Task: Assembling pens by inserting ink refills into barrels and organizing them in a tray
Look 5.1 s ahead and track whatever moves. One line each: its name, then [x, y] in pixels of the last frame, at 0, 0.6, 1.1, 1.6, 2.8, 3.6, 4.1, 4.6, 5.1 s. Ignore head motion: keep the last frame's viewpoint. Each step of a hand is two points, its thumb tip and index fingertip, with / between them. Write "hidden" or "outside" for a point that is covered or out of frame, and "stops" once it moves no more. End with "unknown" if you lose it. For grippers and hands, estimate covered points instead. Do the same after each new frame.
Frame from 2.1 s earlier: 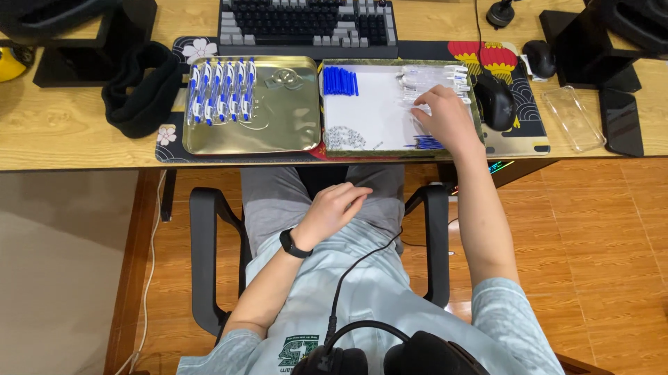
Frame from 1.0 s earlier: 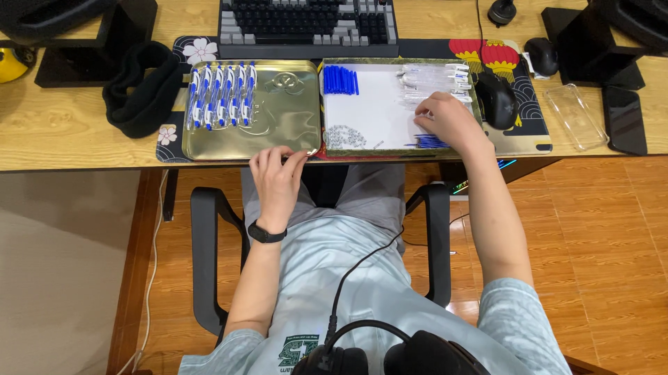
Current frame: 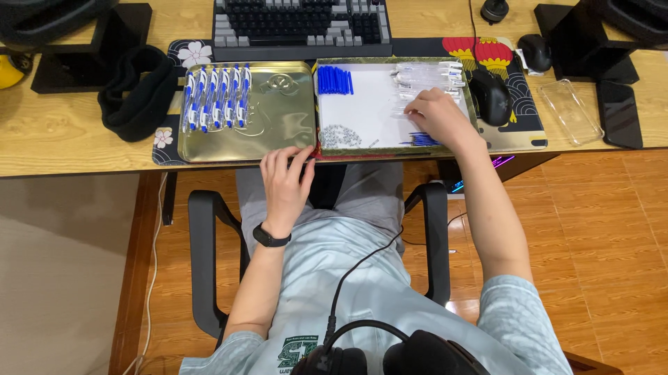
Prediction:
clear pen barrel with white clip: [413, 112] [345, 159] [300, 167] [310, 161] [320, 166] [321, 172] [324, 169] [324, 165] [324, 164]
left hand: [312, 161]/[311, 150] [337, 177]/[323, 154] [300, 164]/[295, 160] [316, 169]/[305, 163] [325, 170]/[320, 158] [325, 174]/[328, 160] [324, 172]/[328, 157] stops
right hand: [411, 117]/[410, 112] [355, 161]/[354, 149] [357, 119]/[351, 117] [338, 124]/[337, 122] [352, 133]/[344, 123] [342, 158]/[336, 153] [348, 159]/[342, 152] [378, 144]/[373, 134] [433, 134]/[430, 126]

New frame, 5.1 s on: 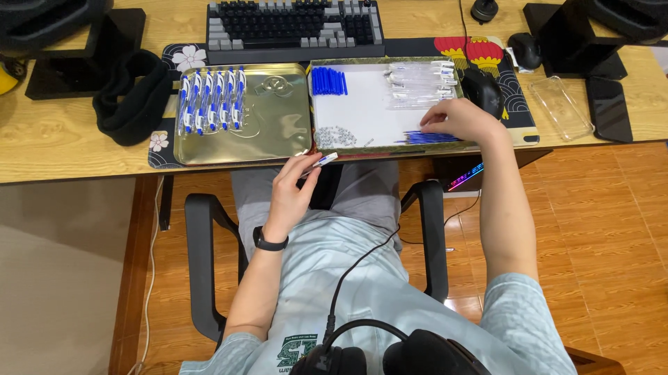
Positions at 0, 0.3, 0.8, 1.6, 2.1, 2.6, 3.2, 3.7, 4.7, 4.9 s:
clear pen barrel with white clip: [318, 164] [319, 164] [318, 164] [319, 165] [319, 164] [313, 168] [326, 181] [325, 179] stops
thin blue ink refill: hidden hidden hidden hidden [431, 133] [393, 132] [353, 175] [350, 175] [361, 147] [374, 137]
left hand: [317, 169]/[320, 153] [318, 169]/[322, 154] [318, 169]/[322, 154] [317, 170]/[321, 155] [317, 170]/[322, 155] [322, 172]/[321, 154] [338, 184]/[340, 174] [336, 181]/[337, 173] [333, 177]/[330, 161] [334, 177]/[330, 169]
right hand: [425, 133]/[423, 125] [427, 137]/[426, 130] [426, 137]/[427, 131] [428, 136]/[428, 133] [429, 137]/[428, 132] [398, 135]/[389, 132] [365, 174]/[356, 172] [359, 173]/[348, 171] [356, 148]/[347, 148] [373, 140]/[361, 136]

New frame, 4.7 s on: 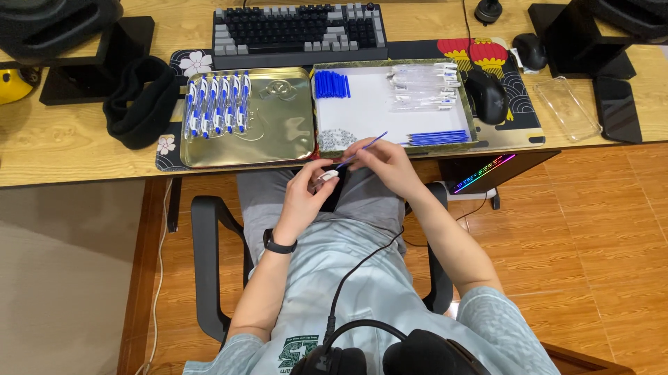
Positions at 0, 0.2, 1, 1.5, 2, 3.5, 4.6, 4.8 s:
thin blue ink refill: [362, 149] [375, 140] [360, 154] [359, 149] [354, 152] hidden hidden hidden
blue pen plunger: hidden hidden hidden hidden hidden [346, 85] [360, 92] [362, 92]
left hand: [335, 179]/[332, 164] [336, 179]/[332, 172] [338, 183]/[331, 174] [330, 176]/[327, 166] [328, 174]/[326, 165] [323, 172]/[319, 157] stops
right hand: [358, 151]/[348, 151] [375, 142]/[362, 139] [354, 156]/[342, 156] [356, 156]/[368, 125] [363, 150]/[361, 139] [353, 96]/[351, 95] [372, 106]/[368, 94] [366, 106]/[366, 95]

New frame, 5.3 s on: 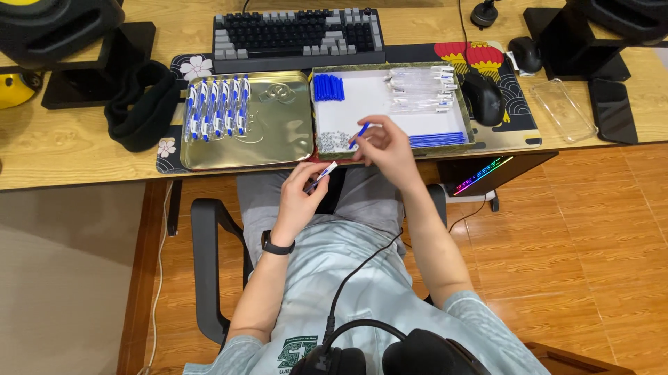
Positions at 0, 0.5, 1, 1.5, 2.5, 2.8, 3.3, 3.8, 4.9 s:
blue pen plunger: [359, 134] [340, 158] [333, 166] [329, 171] [295, 147] [286, 148] [288, 153] [294, 155] hidden
large black wired mouse: [483, 99] [483, 99] [483, 99] [483, 99] [481, 96] [487, 99] [493, 112] [493, 112] [489, 104]
left hand: [326, 177]/[329, 163] [327, 175]/[327, 164] [326, 174]/[327, 171] [328, 176]/[329, 170] [306, 165]/[289, 144] [302, 163]/[275, 139] [298, 163]/[281, 144] [303, 166]/[291, 149] [304, 166]/[303, 156]
right hand: [357, 141]/[359, 122] [343, 158]/[339, 149] [335, 169]/[332, 158] [335, 173]/[335, 164] [475, 104]/[493, 76] [483, 107]/[494, 86] [486, 118]/[501, 101] [486, 117]/[499, 102] [483, 113]/[495, 92]

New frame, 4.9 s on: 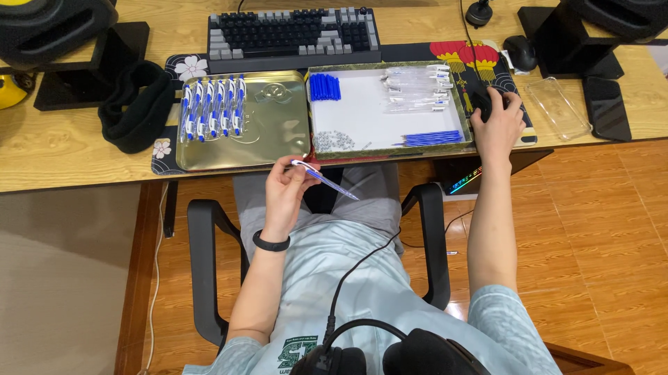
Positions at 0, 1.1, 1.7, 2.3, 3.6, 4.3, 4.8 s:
clear pen barrel with white clip: [325, 180] [318, 178] [315, 179] [309, 180] [302, 183] [269, 158] [262, 128]
blue pen plunger: hidden hidden [283, 159] hidden hidden [236, 160] hidden
large black wired mouse: [484, 103] [469, 93] stops
left hand: [302, 167]/[301, 156] [298, 166]/[304, 160] [299, 166]/[304, 157] [293, 164]/[288, 147] [286, 163]/[290, 151] [252, 155]/[252, 153] [259, 130]/[252, 125]
right hand: [479, 113]/[490, 91] [464, 97]/[472, 76] [462, 95]/[471, 74] [479, 81]/[495, 67] [500, 81]/[511, 73] stops

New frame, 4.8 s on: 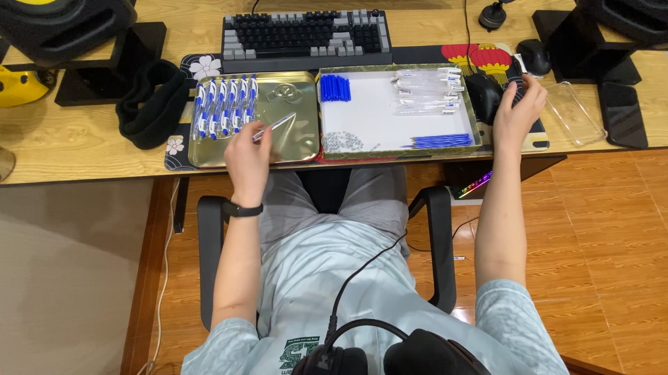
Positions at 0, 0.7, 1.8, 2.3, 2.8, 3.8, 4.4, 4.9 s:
clear pen barrel with white clip: [273, 127] [279, 107] hidden [260, 106] stops
clear pen barrel with white clip: hidden hidden [427, 113] [427, 113] [420, 116] [339, 167] [317, 170] [320, 170]
left hand: [270, 130]/[264, 124] [273, 118]/[270, 112] [261, 104]/[258, 109] [305, 173]/[313, 169] [342, 187]/[348, 185] [313, 171]/[317, 165] [316, 172]/[320, 172] [321, 172]/[326, 171]
right hand: [513, 84]/[524, 77] [515, 88]/[523, 78] [517, 87]/[522, 77] [461, 95]/[459, 95] [427, 123]/[427, 116] [363, 171]/[348, 152] [348, 133]/[347, 128] [350, 132]/[351, 131]

